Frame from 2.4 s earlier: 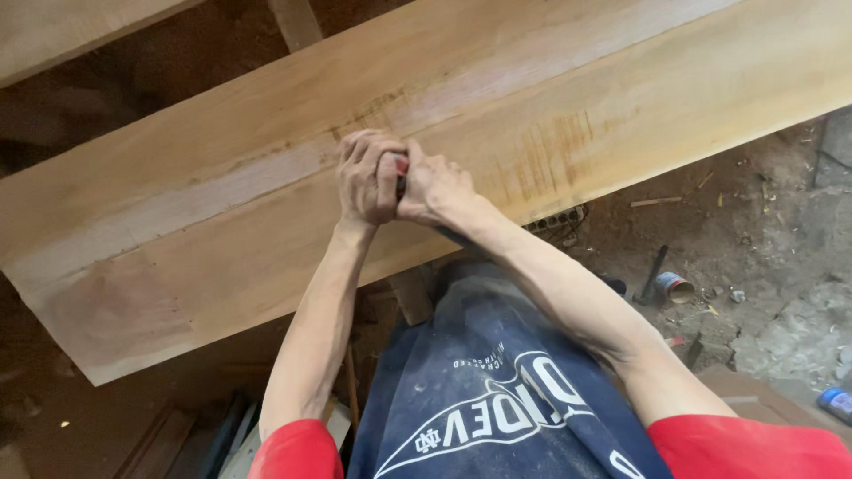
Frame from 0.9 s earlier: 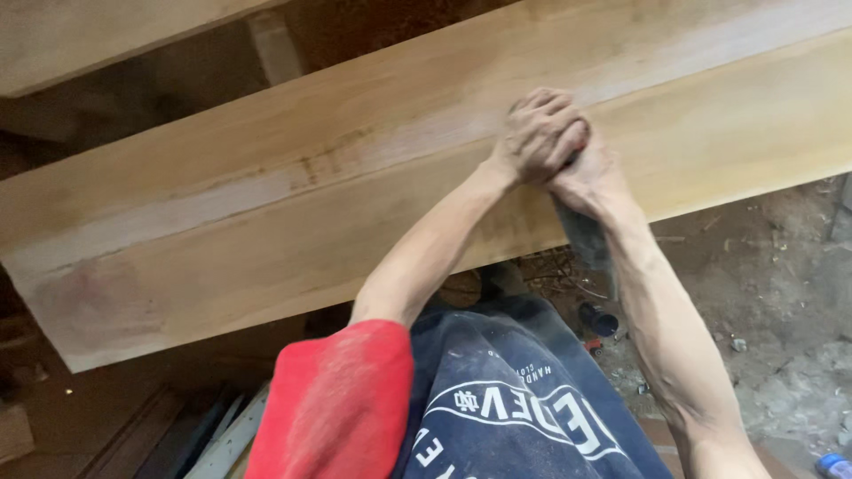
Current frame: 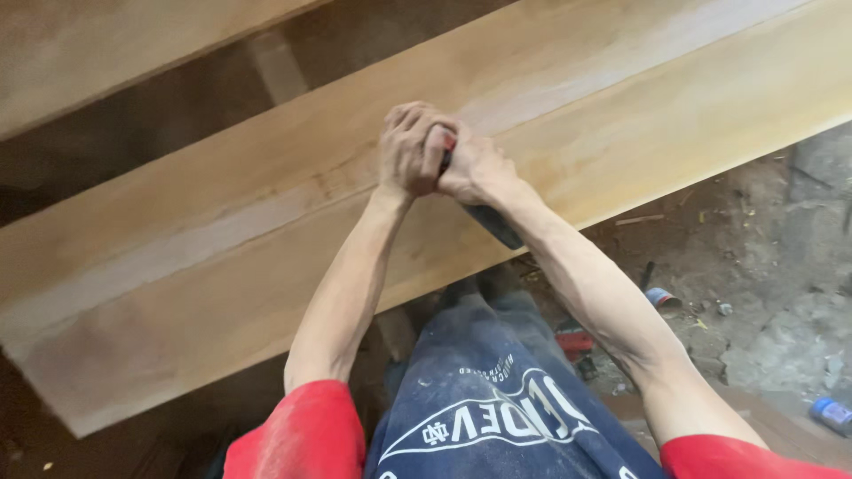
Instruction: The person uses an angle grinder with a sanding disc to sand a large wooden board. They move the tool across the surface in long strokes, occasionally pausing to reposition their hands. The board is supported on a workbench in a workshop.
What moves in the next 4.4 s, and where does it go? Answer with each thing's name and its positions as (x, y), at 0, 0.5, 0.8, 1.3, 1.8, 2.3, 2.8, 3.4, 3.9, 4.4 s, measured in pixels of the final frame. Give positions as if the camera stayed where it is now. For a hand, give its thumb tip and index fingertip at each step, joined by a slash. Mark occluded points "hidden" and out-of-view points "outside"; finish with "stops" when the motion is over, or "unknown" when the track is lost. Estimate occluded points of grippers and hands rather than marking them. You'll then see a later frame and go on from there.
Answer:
angle grinder with sanding disc: (463, 184) (670, 145) (642, 142) (380, 219) (411, 170) (669, 47) (626, 75) (393, 226) (412, 252) (601, 234)
left hand: (441, 138)/(448, 134) (695, 83)/(688, 77) (655, 86)/(651, 77) (352, 184)/(349, 176) (345, 160)/(323, 136) (432, 154)/(392, 119) (439, 148)/(398, 117) (340, 252)/(311, 236) (399, 203)/(402, 194) (630, 177)/(621, 172)
right hand: (429, 178)/(451, 136) (639, 131)/(655, 98) (607, 131)/(618, 97) (341, 220)/(358, 166) (381, 175)/(399, 136) (643, 50)/(668, 9) (605, 77)/(614, 43) (371, 246)/(384, 182) (376, 248)/(396, 222) (569, 217)/(591, 191)

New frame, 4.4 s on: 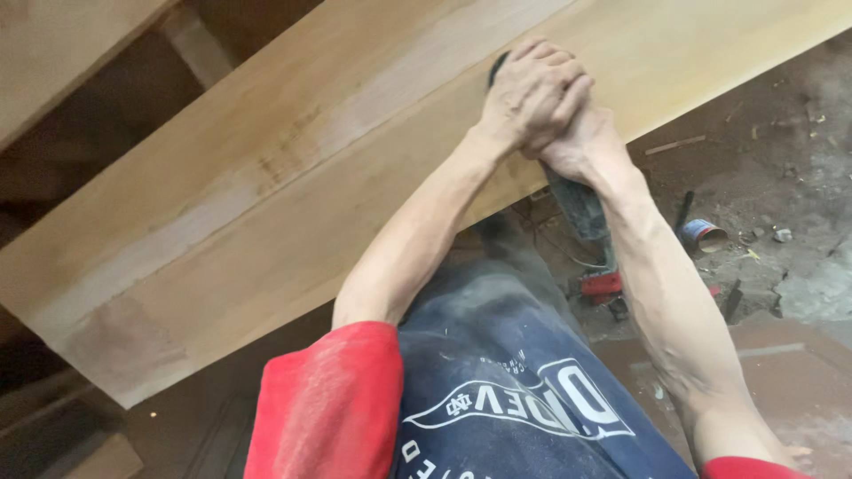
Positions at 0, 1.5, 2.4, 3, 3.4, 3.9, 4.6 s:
angle grinder with sanding disc: (562, 160) (472, 221) (574, 240) (459, 286) (649, 248) (597, 203) (360, 258)
left hand: (585, 84)/(578, 80) (473, 174)/(476, 171) (584, 194)/(585, 184) (457, 245)/(462, 239) (677, 204)/(671, 195) (613, 156)/(606, 150) (322, 222)/(333, 215)
right hand: (525, 145)/(551, 109) (439, 219)/(476, 180) (544, 232)/(571, 196) (447, 276)/(463, 239) (618, 243)/(639, 207) (570, 202)/(591, 158) (331, 264)/(345, 212)

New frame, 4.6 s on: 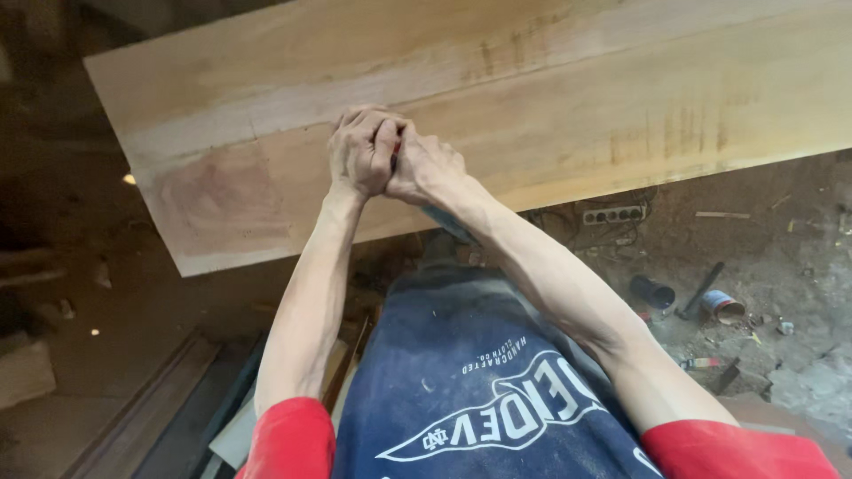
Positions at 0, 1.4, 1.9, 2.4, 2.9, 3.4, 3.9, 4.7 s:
angle grinder with sanding disc: (410, 180) (510, 185) (548, 148) (694, 138) (704, 121) (665, 131) (711, 131) (677, 139)
long wooden board with pale stripe: (493, 93) (493, 93) (588, 79) (703, 41) (764, 5) (747, 40) stops
left hand: (391, 125)/(401, 126) (511, 124)/(512, 118) (294, 200)/(282, 215) (381, 193)/(377, 212) (519, 141)/(494, 162) (663, 74)/(663, 43) (750, 54)/(732, 56) (697, 84)/(693, 71)
right hand: (381, 176)/(408, 133) (469, 176)/(490, 128) (525, 144)/(533, 128) (672, 127)/(688, 103) (686, 109)/(693, 81) (634, 113)/(647, 78) (686, 110)/(704, 77) (648, 130)/(672, 87)

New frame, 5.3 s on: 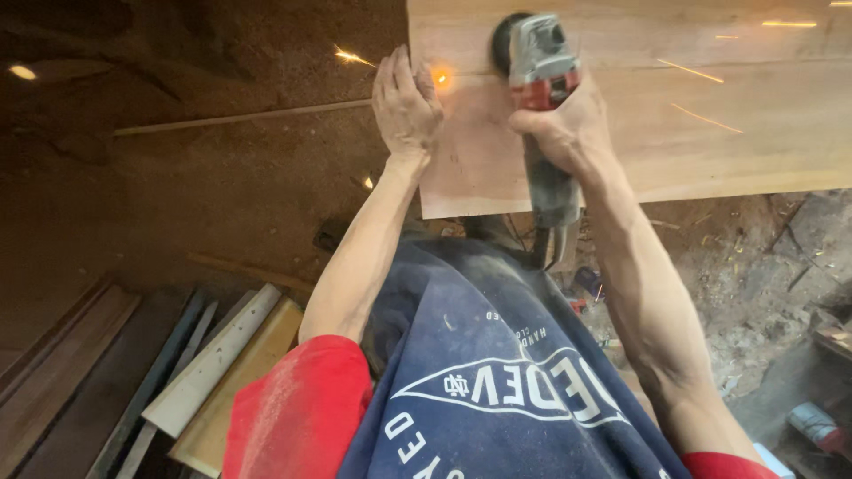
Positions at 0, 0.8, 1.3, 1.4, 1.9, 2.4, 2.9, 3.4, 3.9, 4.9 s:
angle grinder with sanding disc: (546, 117) (537, 99) (484, 96) (482, 93) (517, 96) (599, 127) (574, 119) (573, 122) (631, 135) (630, 187)
left hand: (424, 67)/(401, 50) (397, 68)/(383, 51) (384, 67)/(369, 53) (385, 66)/(371, 53) (408, 64)/(387, 50) (459, 67)/(415, 35) (445, 61)/(419, 35) (464, 67)/(446, 35) (486, 87)/(480, 46) (493, 83)/(485, 47)
right hand: (524, 119)/(543, 87) (499, 120)/(508, 92) (457, 103)/(473, 55) (459, 102)/(467, 67) (484, 118)/(494, 80) (563, 137)/(572, 103) (540, 129)/(559, 91) (548, 120)/(571, 86) (622, 125)/(632, 98) (603, 185)/(627, 162)

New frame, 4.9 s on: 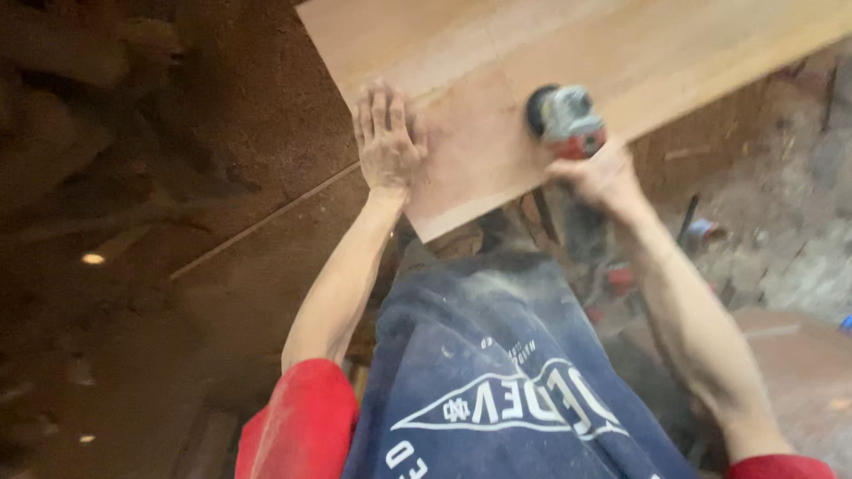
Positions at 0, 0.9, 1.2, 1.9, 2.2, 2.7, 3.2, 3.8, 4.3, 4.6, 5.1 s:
angle grinder with sanding disc: (576, 162) (573, 189) (557, 201) (549, 196) (520, 209) (535, 213) (461, 253) (522, 231) (443, 247) (456, 247) (503, 229)
left hand: (416, 117)/(395, 92) (435, 125)/(406, 83) (436, 122)/(408, 84) (434, 110)/(416, 74) (423, 106)/(420, 78) (430, 112)/(430, 85) (479, 232)/(480, 217) (539, 215)/(544, 204) (456, 220)/(459, 206) (472, 220)/(476, 207) (518, 200)/(520, 190)
right hand: (548, 171)/(565, 140) (552, 190)/(583, 159) (548, 198)/(579, 163) (518, 211)/(544, 174) (505, 215)/(531, 177) (502, 228)/(530, 186) (458, 251)/(469, 244) (501, 241)/(515, 228) (438, 250)/(457, 243) (451, 248)/(471, 241) (492, 228)/(507, 212)

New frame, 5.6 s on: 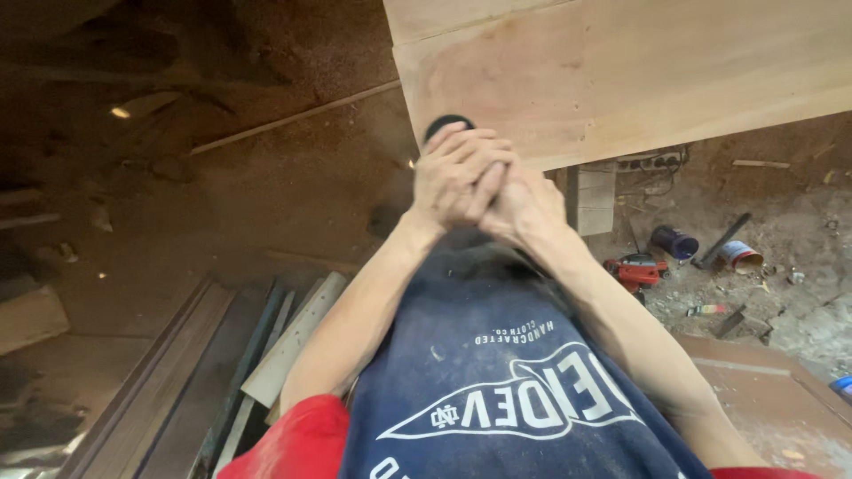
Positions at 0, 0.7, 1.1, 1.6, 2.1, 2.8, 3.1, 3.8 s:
angle grinder with sanding disc: (486, 200) (649, 196) (585, 185) (570, 184) (684, 193) (521, 176) (619, 166) (748, 173)
left hand: (499, 168)/(508, 156) (693, 178)/(698, 166) (616, 156)/(616, 148) (599, 147)/(606, 139) (734, 166)/(734, 156) (535, 133)/(543, 127) (651, 117)/(654, 112) (812, 124)/(811, 115)
right hand: (479, 191)/(498, 171) (634, 193)/(652, 172) (570, 185)/(589, 174) (556, 176)/(578, 151) (663, 183)/(686, 167) (504, 165)/(524, 124) (589, 148)/(624, 118) (723, 153)/(748, 127)

